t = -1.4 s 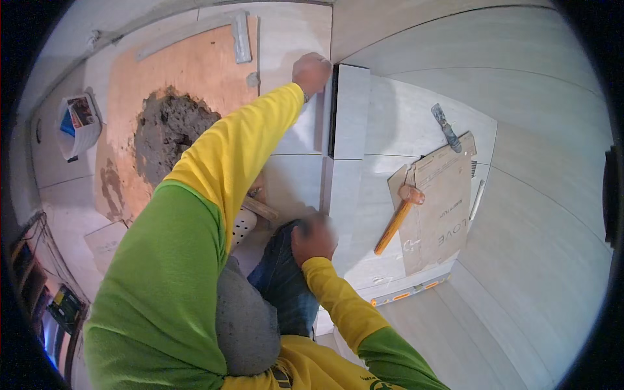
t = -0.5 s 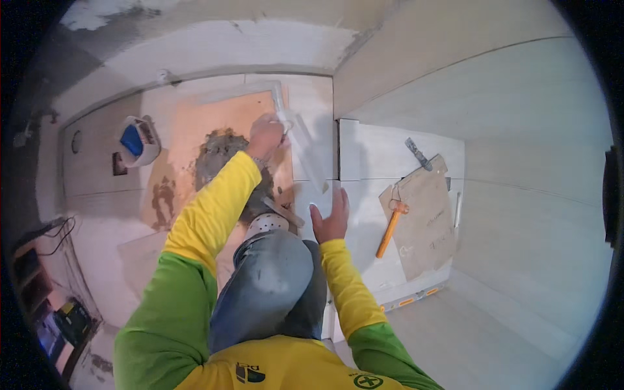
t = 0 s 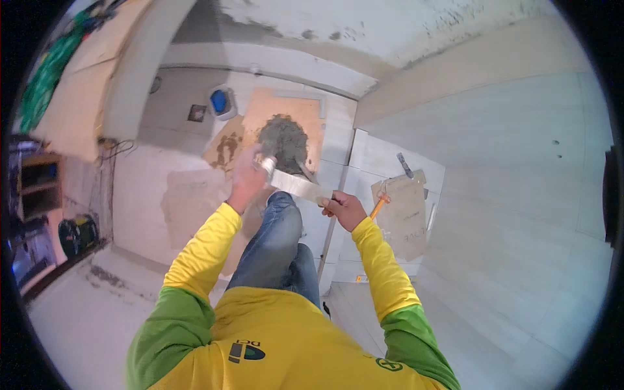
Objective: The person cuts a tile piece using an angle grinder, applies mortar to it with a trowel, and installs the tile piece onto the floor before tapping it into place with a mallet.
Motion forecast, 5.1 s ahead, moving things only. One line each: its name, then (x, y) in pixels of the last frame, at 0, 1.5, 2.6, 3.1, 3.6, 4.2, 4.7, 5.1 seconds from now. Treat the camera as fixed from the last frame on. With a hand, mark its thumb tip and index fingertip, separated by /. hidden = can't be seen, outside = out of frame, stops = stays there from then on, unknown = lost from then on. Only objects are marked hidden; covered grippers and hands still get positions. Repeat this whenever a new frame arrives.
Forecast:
narrow beige tile strip: (297, 186) hidden hidden hidden hidden hidden hidden (92, 387)
left hand: (270, 157)/(260, 146) (31, 233)/(37, 236) (37, 293)/(39, 290) (57, 331)/(59, 328) (79, 365)/(82, 364) (95, 389)/(97, 388) outside (100, 382)/(102, 382)
right hand: (325, 200)/(324, 200) (62, 174)/(67, 173) (35, 233)/(38, 227) (51, 302)/(51, 297) (62, 317)/(61, 314) (85, 364)/(85, 362) (89, 357)/(88, 353) (94, 354)/(94, 352)

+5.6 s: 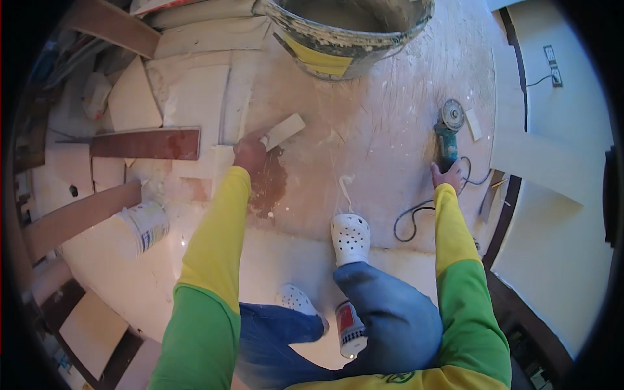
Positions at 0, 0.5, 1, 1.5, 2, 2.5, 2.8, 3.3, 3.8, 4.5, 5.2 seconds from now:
narrow beige tile strip: (276, 136) (314, 148) (314, 148) (314, 148) (275, 130) hidden hidden hidden hidden hidden hidden
teal angle grinder: (449, 138) (421, 160) (294, 167) (303, 163) (306, 154) (297, 137) (297, 140) (295, 141) (297, 144) (300, 149) (301, 151)
left hand: (264, 136)/(266, 130) (289, 147)/(284, 131) (319, 229)/(303, 199) (329, 218)/(310, 191) (264, 139)/(261, 120) (273, 147)/(273, 134) (274, 147)/(276, 137) (273, 147)/(275, 136) (275, 148)/(275, 135) (276, 146)/(273, 133) (275, 148)/(273, 126)
right hand: (433, 163)/(459, 155) (413, 187)/(424, 174) (309, 202)/(300, 181) (310, 195)/(304, 180) (319, 196)/(323, 164) (305, 174)/(313, 147) (304, 175)/(314, 148) (302, 176)/(313, 150) (303, 179)/(314, 153) (306, 183)/(316, 156) (307, 186)/(316, 161)

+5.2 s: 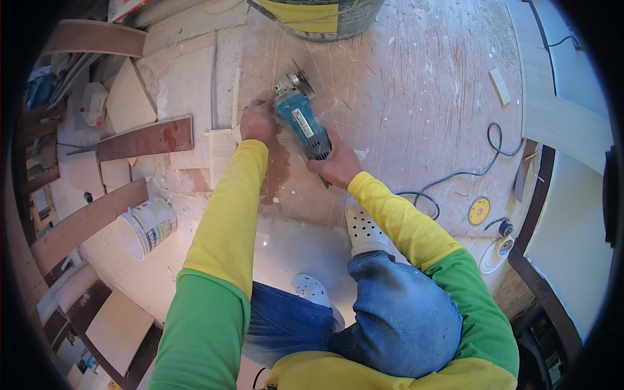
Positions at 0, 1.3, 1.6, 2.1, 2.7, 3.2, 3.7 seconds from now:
teal angle grinder: (303, 121) (311, 130) (308, 126) (307, 127) (301, 116) (307, 127) (363, 148)
right hand: (313, 161)/(323, 131) (319, 172)/(331, 138) (316, 168)/(326, 139) (317, 167)/(327, 137) (310, 156)/(320, 125) (316, 167)/(326, 136) (369, 190)/(383, 154)

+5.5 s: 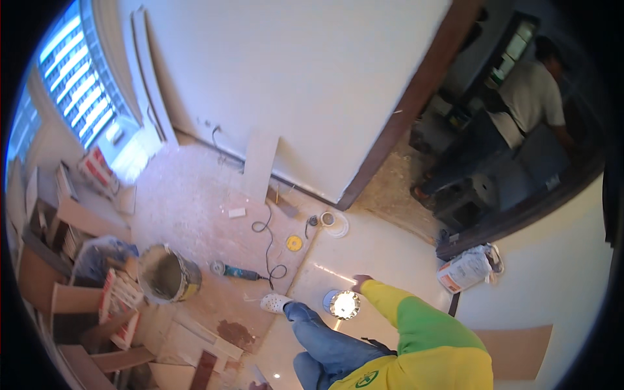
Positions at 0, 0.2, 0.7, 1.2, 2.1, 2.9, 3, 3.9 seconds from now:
narrow beige tile strip: (259, 376) (269, 373) (300, 321) (381, 259) (406, 125) (446, 99) (449, 96) (454, 81)
left hand: (261, 379)/(254, 378) (274, 374)/(267, 371) (300, 328)/(290, 328) (385, 246)/(373, 251) (407, 114)/(403, 117) (446, 94)/(445, 97) (450, 93)/(450, 96) (455, 79)/(454, 81)
right hand: (350, 287)/(352, 274) (403, 305)/(408, 296) (437, 298)/(436, 293) (470, 273)/(469, 275) (440, 193)/(437, 196) (451, 153)/(449, 159) (451, 149)/(449, 154) (476, 128)/(474, 129)

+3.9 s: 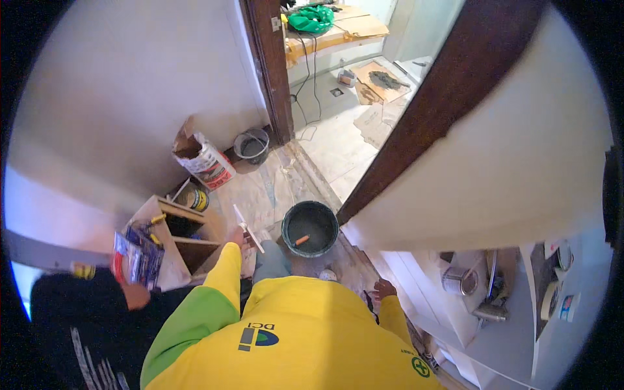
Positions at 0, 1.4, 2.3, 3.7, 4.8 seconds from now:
narrow beige tile strip: (248, 229) (306, 123) (417, 96) (404, 65) (401, 74)
left hand: (243, 222)/(247, 224) (309, 119)/(314, 116) (412, 92)/(423, 93) (403, 62)/(401, 64) (400, 71)/(399, 72)
right hand: (377, 282)/(374, 280) (337, 179)/(341, 186) (427, 104)/(424, 108) (431, 68)/(434, 69) (435, 72)/(441, 69)

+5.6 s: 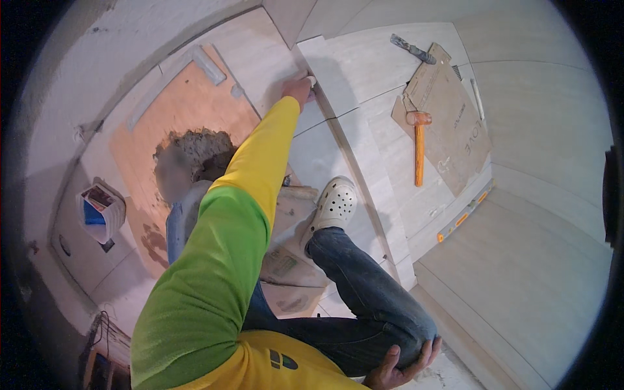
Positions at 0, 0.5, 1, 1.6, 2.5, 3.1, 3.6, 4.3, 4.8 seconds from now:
narrow beige tile strip: (315, 88) (315, 86) (316, 86) (310, 84) (310, 86) (307, 85) (298, 97) (171, 83) (87, 114)
wooden-handled trowel: (294, 192) (294, 192) (294, 192) (294, 192) (294, 192) (294, 192) (294, 192) (260, 201) (248, 197)
left hand: (314, 76)/(312, 68) (314, 76)/(313, 71) (305, 62)/(307, 61) (287, 45)/(291, 47) (284, 45)/(289, 43) (288, 43)/(290, 42) (291, 69)/(287, 67) (144, 66)/(162, 57) (68, 119)/(76, 106)
right hand: (399, 348)/(431, 338) (402, 345)/(435, 336) (397, 346)/(434, 339) (391, 349)/(428, 341) (394, 347)/(431, 340) (394, 345)/(434, 337) (397, 345)/(435, 336) (297, 201)/(297, 170) (271, 203)/(269, 181)

